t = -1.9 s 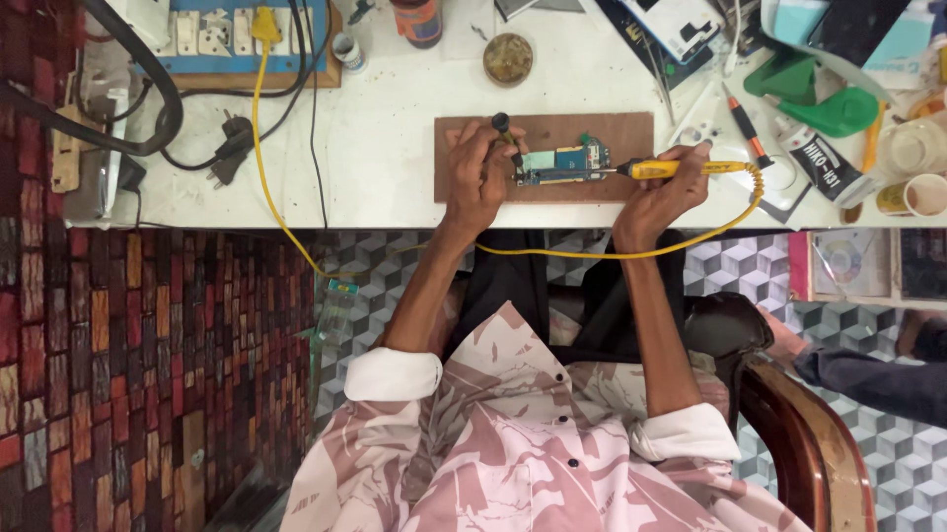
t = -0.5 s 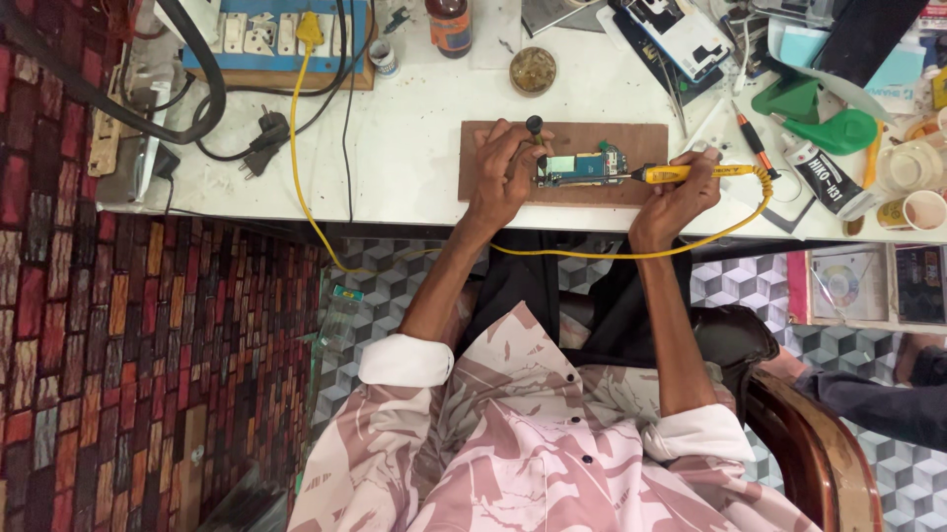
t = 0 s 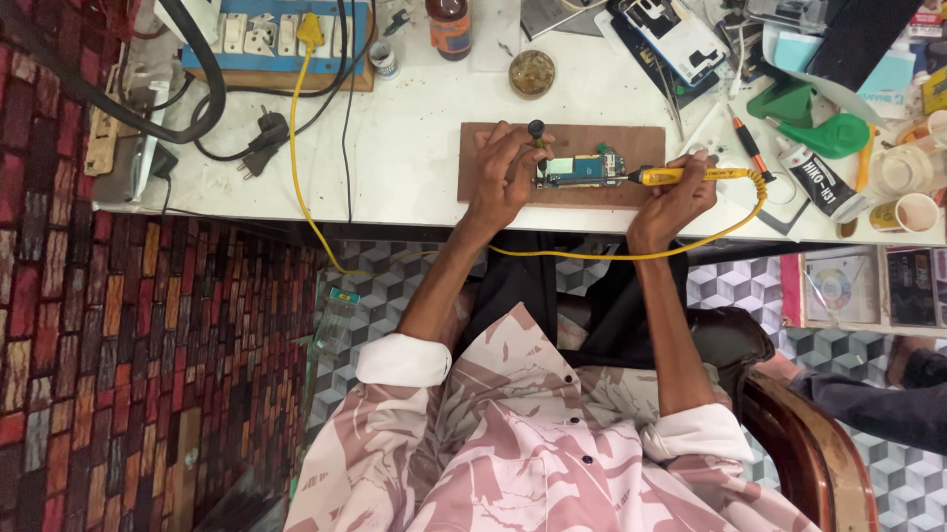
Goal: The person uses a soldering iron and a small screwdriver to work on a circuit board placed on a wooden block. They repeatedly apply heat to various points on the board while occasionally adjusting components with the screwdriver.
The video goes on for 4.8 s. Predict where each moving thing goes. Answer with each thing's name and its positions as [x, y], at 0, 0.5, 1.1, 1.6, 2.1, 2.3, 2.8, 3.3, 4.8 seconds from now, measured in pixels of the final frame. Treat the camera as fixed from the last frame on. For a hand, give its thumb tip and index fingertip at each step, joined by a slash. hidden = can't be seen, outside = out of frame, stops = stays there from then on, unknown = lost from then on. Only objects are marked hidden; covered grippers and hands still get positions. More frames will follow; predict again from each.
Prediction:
yellow soldering iron: [656, 177] [654, 176] [638, 178] [639, 182] [637, 185] [638, 186] [635, 189] [620, 178] [593, 166]
right hand: [707, 153]/[678, 174] [705, 154]/[675, 170] [680, 149]/[657, 171] [678, 154]/[657, 176] [675, 162]/[658, 181] [675, 162]/[658, 181] [667, 170]/[655, 186] [643, 155]/[635, 169] [596, 145]/[612, 159]

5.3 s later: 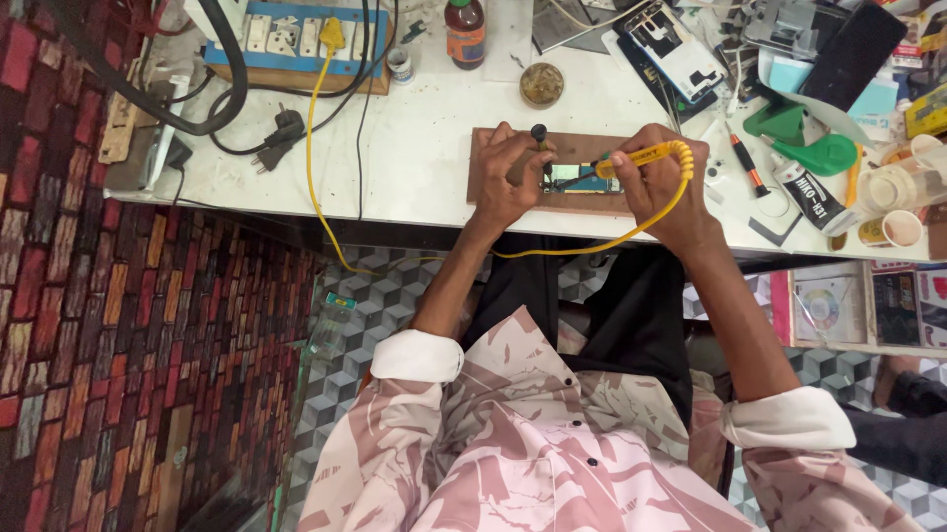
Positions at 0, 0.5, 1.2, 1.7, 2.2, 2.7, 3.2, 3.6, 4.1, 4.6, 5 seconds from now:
yellow soldering iron: [607, 168] [611, 164] [609, 168] [602, 169] [713, 208] [689, 194] [666, 192] [658, 191] stops
right hand: [609, 151]/[625, 162] [611, 155]/[624, 161] [615, 156]/[628, 158] [600, 166]/[625, 164] [773, 202]/[732, 204] [742, 180]/[706, 190] [725, 175]/[690, 185] [716, 177]/[679, 189] [715, 175]/[678, 188] [709, 173]/[677, 186] [706, 172]/[677, 185]

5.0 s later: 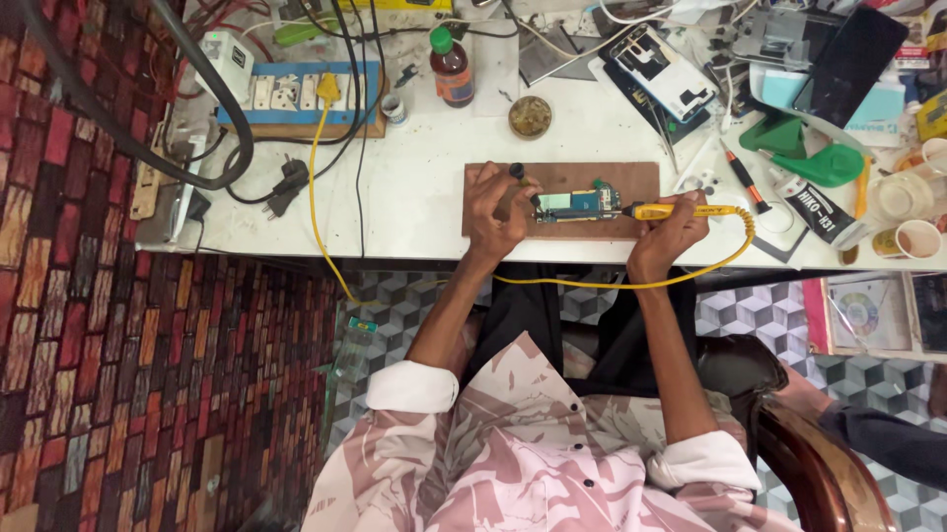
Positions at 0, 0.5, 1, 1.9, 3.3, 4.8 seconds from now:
yellow soldering iron: [647, 211] [645, 214] [640, 211] [629, 113] [606, 116] [696, 167]
right hand: [695, 192]/[668, 206] [694, 193]/[665, 206] [688, 191]/[662, 207] [675, 92]/[656, 104] [632, 103]/[625, 115] [757, 167]/[718, 166]

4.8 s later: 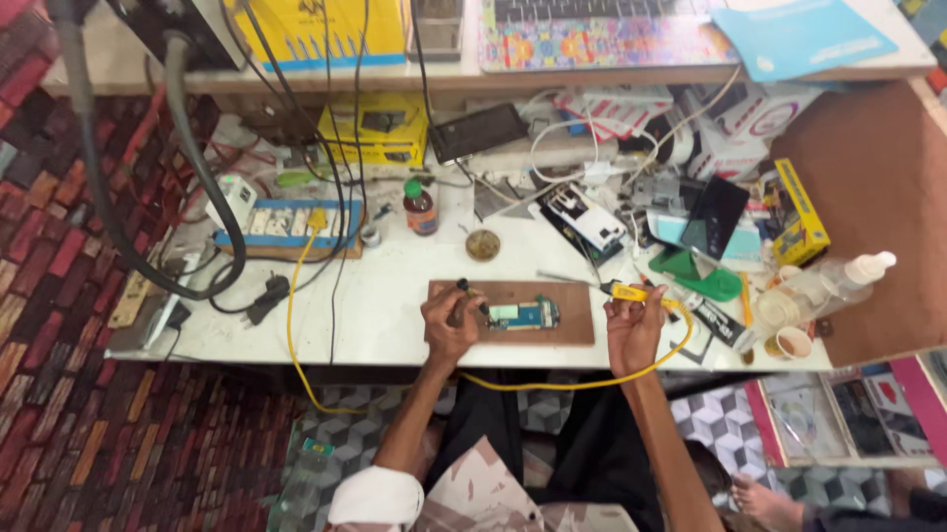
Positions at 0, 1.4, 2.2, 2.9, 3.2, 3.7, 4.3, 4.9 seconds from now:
yellow soldering iron: [621, 291] [589, 320] stops
right hand: [667, 291]/[638, 290] [629, 305]/[606, 316] [631, 303]/[606, 314] [629, 303]/[604, 314] [627, 305]/[604, 316] [628, 304]/[604, 318] [626, 306]/[605, 318] [619, 302]/[601, 316]

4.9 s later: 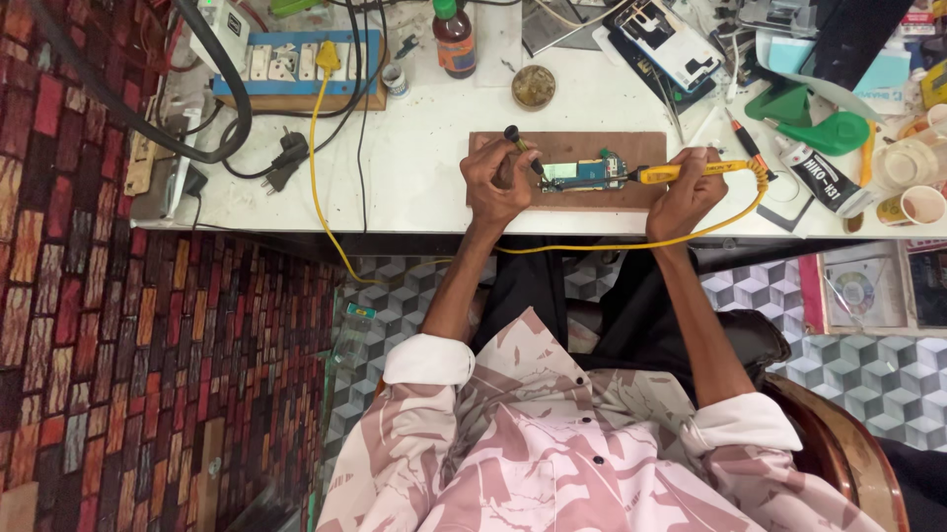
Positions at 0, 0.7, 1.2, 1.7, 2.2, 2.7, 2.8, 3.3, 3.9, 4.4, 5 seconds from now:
yellow soldering iron: [653, 174] [641, 189] [636, 195] [618, 202] [624, 196] [671, 185] [687, 185] [673, 181] [660, 187] stops
right hand: [703, 152]/[674, 172] [677, 168]/[662, 180] [664, 178]/[653, 188] [632, 190]/[631, 194] [633, 183]/[639, 185] [736, 176]/[700, 184] [750, 174]/[711, 185] [734, 162]/[696, 179] [719, 167]/[681, 178] stops

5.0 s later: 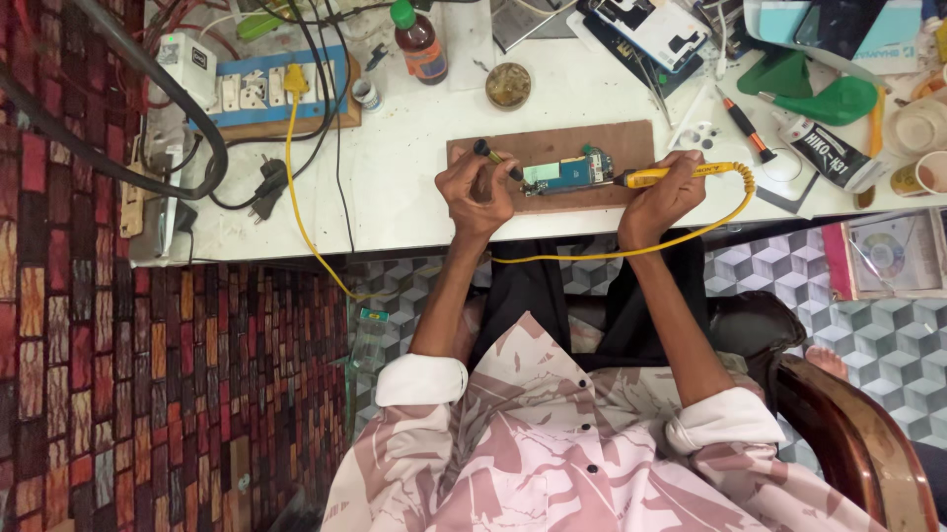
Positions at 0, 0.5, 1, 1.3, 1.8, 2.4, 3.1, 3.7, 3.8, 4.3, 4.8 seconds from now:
yellow soldering iron: [639, 179] [639, 177] [637, 176] [637, 176] [626, 185] [623, 176] [604, 191] [706, 163] [704, 157] [706, 156] [698, 157]
small black and green screwdriver: [500, 163] [501, 159] [502, 162] [502, 161] [499, 165] [498, 156] [503, 157] [500, 156] [499, 152] [495, 167] [468, 194]
left hand: [507, 156]/[507, 156] [508, 156]/[504, 159] [506, 159]/[506, 157] [506, 160]/[505, 159] [500, 165]/[502, 163] [501, 158]/[500, 159] [508, 157]/[506, 157] [499, 156]/[499, 152] [490, 162]/[497, 149] [476, 195]/[497, 167] [453, 211]/[475, 190]
right hand: [696, 155]/[659, 170] [698, 155]/[659, 170] [696, 154]/[658, 170] [692, 151]/[659, 170] [673, 157]/[647, 171] [670, 152]/[646, 167] [626, 169]/[625, 184] [770, 161]/[736, 162] [768, 157]/[730, 160] [759, 162]/[726, 162] [745, 159]/[723, 159]

